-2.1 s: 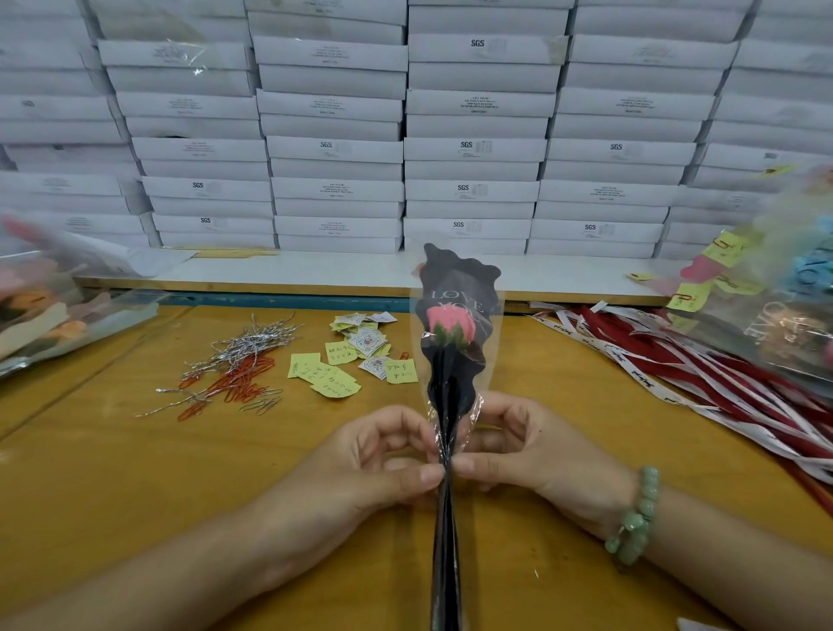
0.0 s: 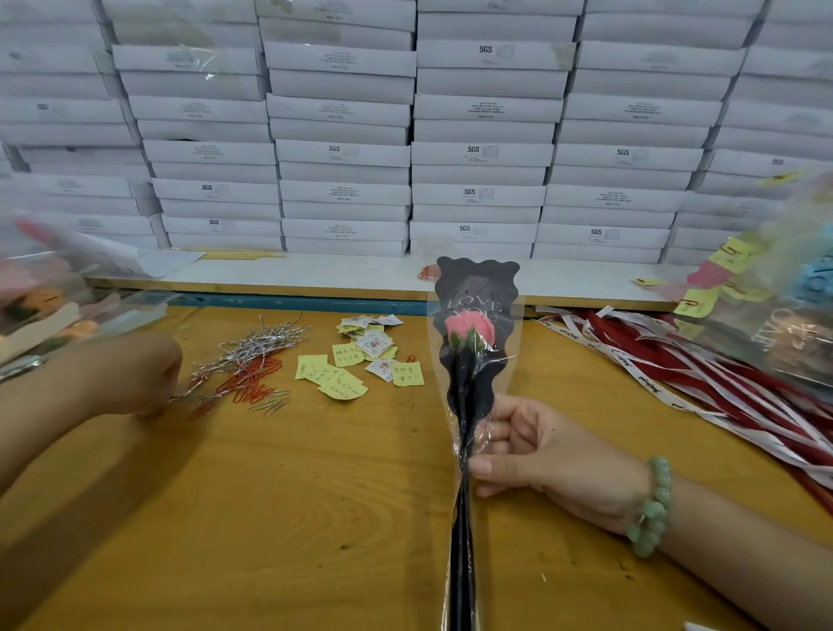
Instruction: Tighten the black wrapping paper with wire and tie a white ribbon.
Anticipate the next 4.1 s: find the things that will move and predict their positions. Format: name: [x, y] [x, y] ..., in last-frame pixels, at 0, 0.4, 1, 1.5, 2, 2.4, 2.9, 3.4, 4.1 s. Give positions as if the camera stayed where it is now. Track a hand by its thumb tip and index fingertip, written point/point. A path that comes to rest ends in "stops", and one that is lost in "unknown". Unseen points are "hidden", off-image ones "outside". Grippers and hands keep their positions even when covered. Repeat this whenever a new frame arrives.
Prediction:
silver wire twist tie: hidden hidden hidden [480, 465] [483, 457] [474, 471] [462, 473] [458, 464] [451, 467]

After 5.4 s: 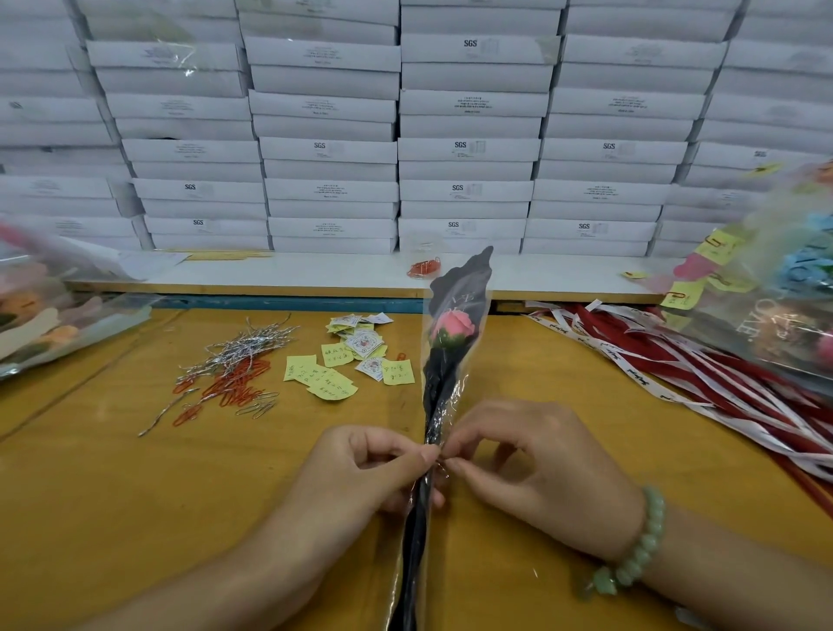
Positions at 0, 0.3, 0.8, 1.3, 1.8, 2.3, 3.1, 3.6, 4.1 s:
silver wire twist tie: [440, 462] [440, 464] [442, 451] [459, 467] [435, 456] [438, 456] [438, 481] [431, 463] [435, 466]
left hand: [443, 447]/[454, 460] [441, 447]/[450, 464] [445, 452]/[447, 466] [458, 466]/[443, 476] [438, 450]/[438, 468] [438, 448]/[442, 470] [446, 471]/[436, 435] [421, 448]/[419, 432] [426, 449]/[424, 435]
right hand: [446, 463]/[440, 459] [446, 481]/[446, 460] [442, 446]/[444, 458] [444, 458]/[445, 468] [438, 465]/[439, 462] [439, 462]/[440, 470] [438, 476]/[440, 489] [563, 388]/[570, 390] [641, 357]/[646, 360]

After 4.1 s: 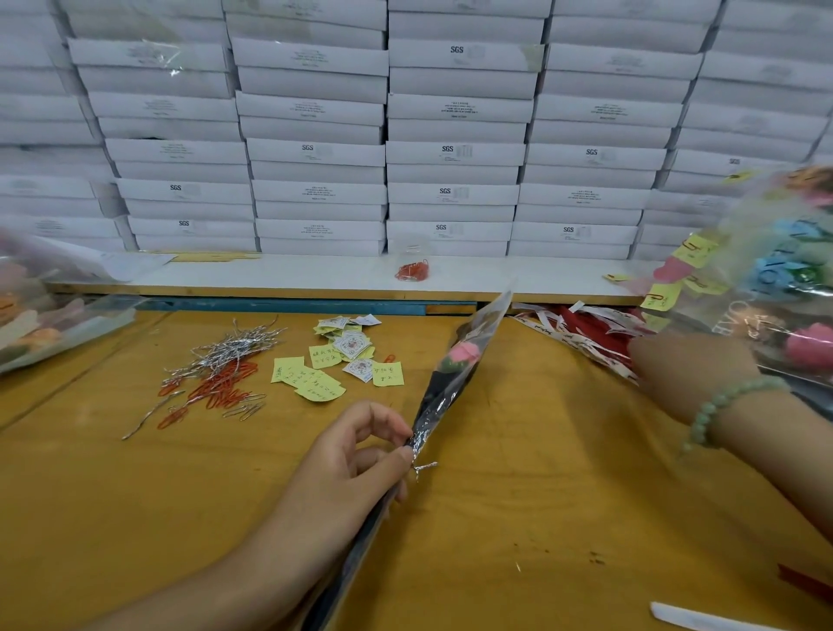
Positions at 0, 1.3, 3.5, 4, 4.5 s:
pink rose in black and clear wrapping: [423, 427] [447, 449] [439, 440] stops
white printed ribbon: hidden [619, 431] [528, 425] [479, 462] [475, 491]
left hand: [412, 449]/[411, 435] [422, 448]/[436, 452] unknown
right hand: [621, 357]/[626, 360] [447, 483]/[421, 491] [631, 389]/[648, 392] [636, 416]/[640, 414] [570, 411]/[571, 451]

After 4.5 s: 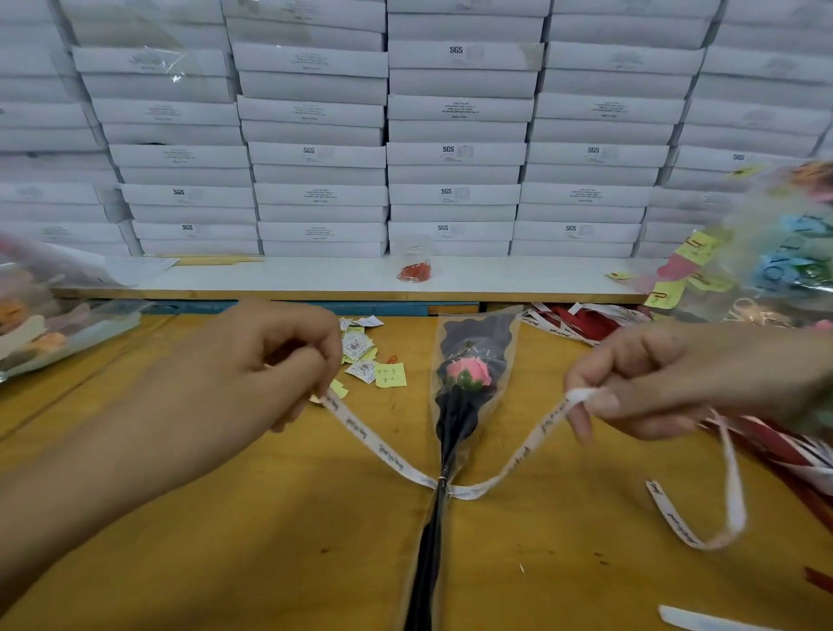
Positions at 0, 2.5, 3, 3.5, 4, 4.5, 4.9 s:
pink rose in black and clear wrapping: [449, 442] [450, 431] [443, 437] [441, 434] [417, 432] stops
white printed ribbon: [475, 492] [476, 515] [474, 506] [499, 551] [476, 463] [489, 465] [464, 407]
right hand: [572, 411]/[574, 451] [459, 475]/[437, 470] [462, 473]/[444, 468] [456, 479]/[433, 469] [444, 516]/[448, 468] [493, 408]/[448, 426] [542, 336]/[538, 280]

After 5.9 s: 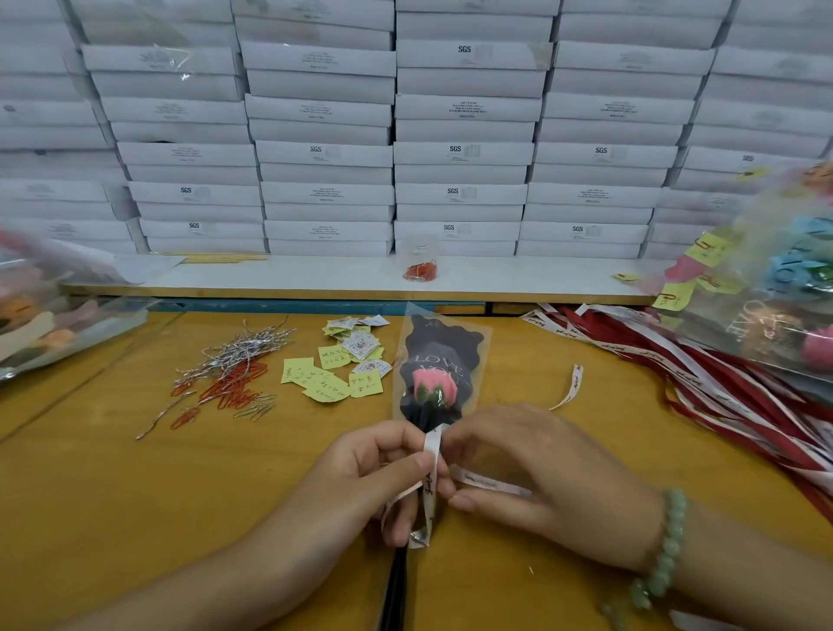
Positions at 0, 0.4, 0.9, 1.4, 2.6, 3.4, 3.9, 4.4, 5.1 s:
white printed ribbon: [433, 462] [448, 451] [458, 436] [444, 427] [445, 436] [467, 439] [464, 445] [452, 451] [453, 459]
left hand: [437, 455]/[448, 475] [439, 460]/[455, 479] [444, 460]/[456, 477] [432, 449]/[449, 448] [435, 441]/[463, 415] [464, 489]/[484, 451] [453, 484]/[471, 465] [434, 462]/[445, 458] [434, 480]/[430, 484]
right hand: [443, 498]/[436, 464] [466, 443]/[472, 454] [489, 395]/[493, 413] [469, 429]/[473, 451] [472, 433]/[438, 405] [488, 396]/[501, 389] [479, 443]/[438, 429] [463, 449]/[452, 440] [478, 425]/[467, 433]

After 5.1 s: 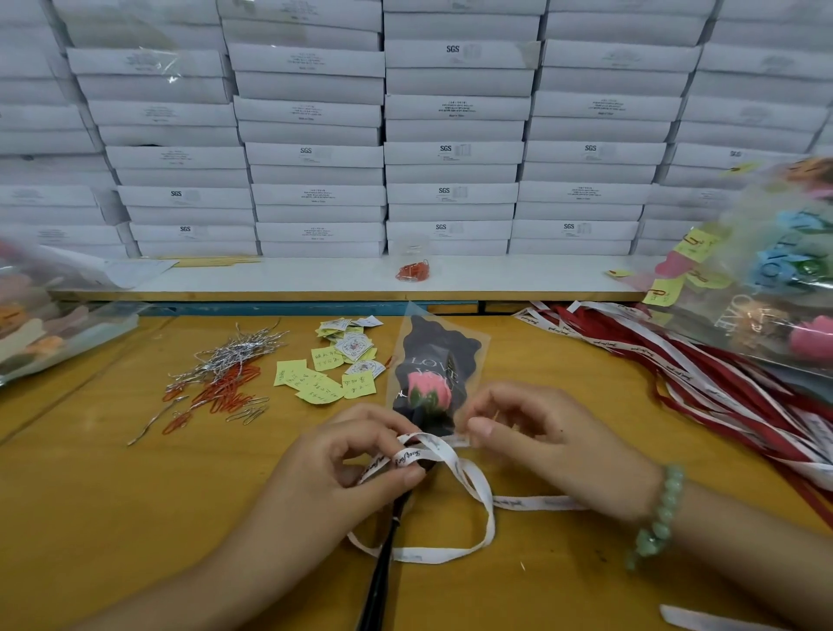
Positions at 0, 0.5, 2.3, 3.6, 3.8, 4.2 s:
white printed ribbon: [445, 458] [442, 461] [425, 504] stops
left hand: [425, 479]/[422, 483] [424, 474]/[395, 483] [326, 456]/[332, 464] [417, 459]/[436, 438] [425, 462]/[444, 436] [427, 482]/[450, 490]
right hand: [469, 424]/[458, 432] [485, 512]/[488, 498] [545, 447]/[618, 462] [436, 517]/[447, 515] [436, 511]/[453, 514] [463, 424]/[448, 450]

